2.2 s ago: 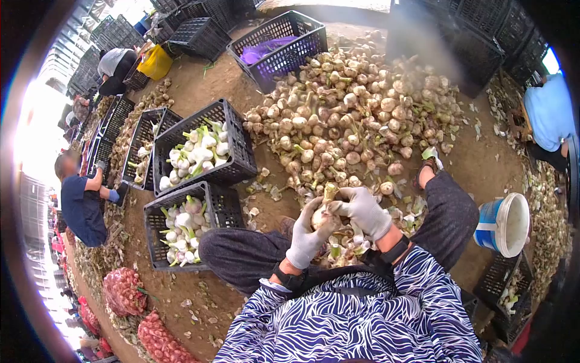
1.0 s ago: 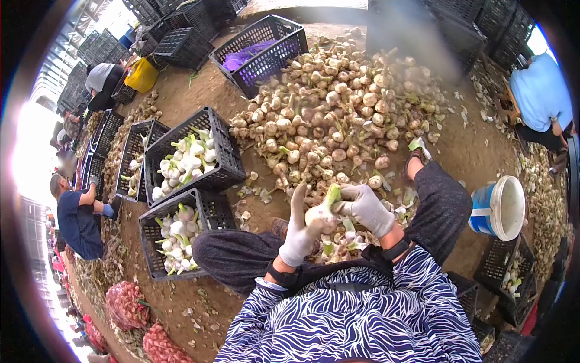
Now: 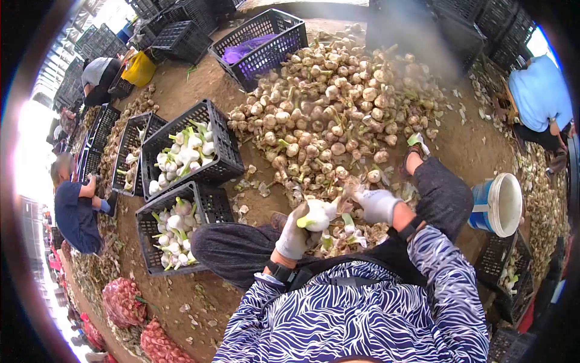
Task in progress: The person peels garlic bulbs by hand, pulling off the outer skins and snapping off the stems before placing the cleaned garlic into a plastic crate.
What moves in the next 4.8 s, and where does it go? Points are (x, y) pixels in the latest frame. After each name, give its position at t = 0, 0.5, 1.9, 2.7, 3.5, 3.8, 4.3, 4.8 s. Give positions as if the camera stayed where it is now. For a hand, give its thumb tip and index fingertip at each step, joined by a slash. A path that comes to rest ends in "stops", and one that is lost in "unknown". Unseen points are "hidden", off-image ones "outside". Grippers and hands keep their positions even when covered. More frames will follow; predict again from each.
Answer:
large garlic bulb with green stem: (317, 215) (329, 227) (208, 127) (188, 156) stops
garlic bulb with green stem: hidden hidden hidden (306, 131) (331, 211) (318, 213) (321, 218) (323, 216)
left hand: (303, 204)/(326, 210) (323, 216)/(324, 188) (320, 224)/(325, 213) (299, 175)/(289, 152) (345, 224)/(331, 197) (325, 217)/(322, 196) (320, 214)/(324, 194) (322, 206)/(313, 186)
right hand: (359, 211)/(357, 199) (336, 192)/(342, 188) (222, 86)/(216, 93) (316, 124)/(306, 130) (334, 210)/(333, 199) (355, 209)/(352, 187) (344, 210)/(334, 206) (340, 208)/(334, 200)

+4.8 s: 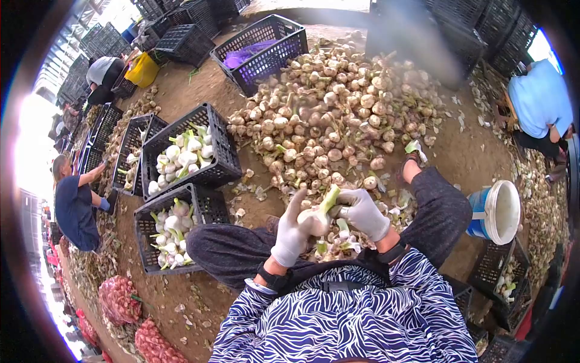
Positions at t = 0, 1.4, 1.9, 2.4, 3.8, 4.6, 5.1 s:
garlic bulb with green stem: (314, 221) (314, 218) (324, 204) (333, 200) (290, 209) (234, 174) hidden
left hand: (313, 210)/(306, 191) (295, 204)/(322, 205) (310, 223)/(302, 228) (320, 212)/(317, 201) (271, 199)/(299, 192) (228, 168)/(231, 165) (374, 159)/(368, 151)
right hand: (331, 213)/(326, 205) (341, 221)/(339, 190) (317, 218)/(330, 187) (330, 212)/(338, 188) (341, 200)/(336, 196) (358, 100)/(353, 100) (447, 100)/(443, 95)

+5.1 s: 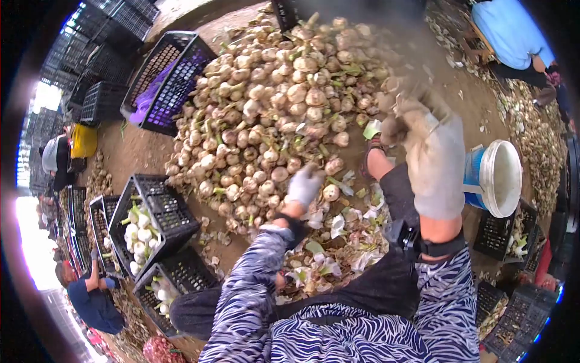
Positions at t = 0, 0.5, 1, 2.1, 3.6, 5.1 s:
garlic bulb with long stem: hidden (326, 167) (243, 286) (236, 313) (250, 310) (267, 305)
left hand: (322, 174)/(314, 163) (332, 178)/(319, 148) (256, 300)/(236, 264) (243, 323)/(226, 293) (229, 314)/(249, 299) (257, 301)/(265, 287)
right hand: (405, 103)/(393, 93) (387, 121)/(382, 112) (240, 279)/(242, 264) (247, 312)/(239, 297) (266, 304)/(262, 294) (282, 297)/(267, 283)

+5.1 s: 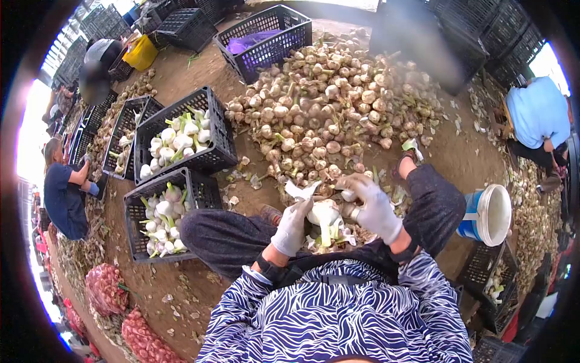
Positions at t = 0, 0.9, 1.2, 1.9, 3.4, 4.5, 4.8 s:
garlic bulb with long stem: (324, 213) (329, 205) (347, 186) (368, 213) (194, 173) hidden hidden
garlic bulb with pale stem: hidden hidden hidden hidden hidden (372, 171) (365, 153)
left hand: (315, 208)/(322, 202) (312, 195)/(319, 199) (319, 204)/(312, 212) (345, 206)/(354, 209) (201, 191)/(195, 181) (368, 180)/(371, 166) (363, 169)/(355, 151)
right hand: (346, 203)/(344, 182) (334, 209)/(332, 201) (363, 186)/(359, 178) (386, 177)/(371, 167) (331, 121)/(319, 112) (449, 107)/(444, 104) (381, 146)/(384, 141)

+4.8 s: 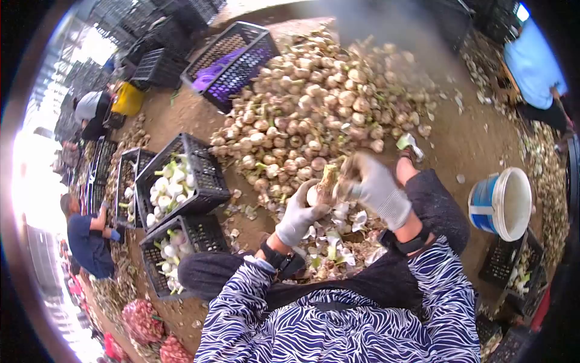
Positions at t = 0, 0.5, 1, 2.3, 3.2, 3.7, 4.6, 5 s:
garlic bulb with pale stem: (319, 194) (262, 237) (277, 247) (267, 236) (272, 269) (295, 268) hidden hidden
left hand: (327, 207)/(322, 182) (260, 244)/(264, 223) (271, 254)/(284, 229) (255, 249)/(261, 217) (256, 276)/(286, 250) (294, 284)/(292, 228) (189, 227)/(192, 222) (332, 190)/(325, 183)
right hand: (333, 186)/(346, 170) (294, 230)/(292, 214) (294, 234)/(287, 233) (291, 259)/(275, 253) (358, 239)/(360, 203) (314, 214)/(311, 208) (325, 140)/(329, 124) (345, 132)/(346, 114)

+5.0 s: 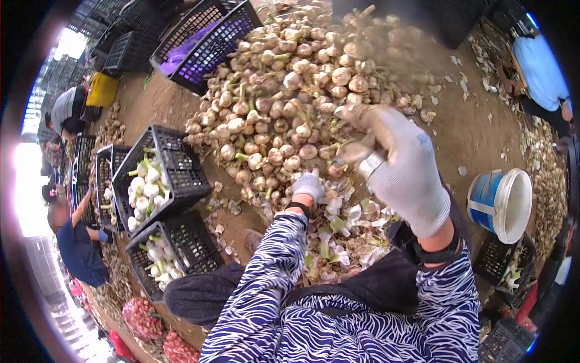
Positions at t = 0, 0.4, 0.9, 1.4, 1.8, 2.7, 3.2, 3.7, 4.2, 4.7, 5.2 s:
purplish garlic bulb: hidden (277, 184) (250, 263) (247, 270) (248, 265) (259, 271) (248, 260) (272, 271) (266, 277) (281, 288) (277, 278)
left hand: (324, 184)/(316, 175) (265, 176)/(283, 174) (229, 256)/(255, 249) (221, 263)/(259, 255) (224, 256)/(258, 259) (231, 269)/(263, 250) (228, 260)/(249, 240) (253, 263)/(279, 259) (253, 269)/(271, 257) (279, 288)/(292, 280) (283, 295)/(266, 248)
right hand: (353, 148)/(355, 120) (311, 188)/(320, 155) (244, 269)/(253, 249) (253, 276)/(260, 247) (285, 267)/(275, 251) (272, 262)/(270, 249) (278, 262)/(270, 252) (317, 222)/(320, 211) (281, 281)/(279, 268) (290, 267)/(290, 262) (349, 206)/(356, 194)

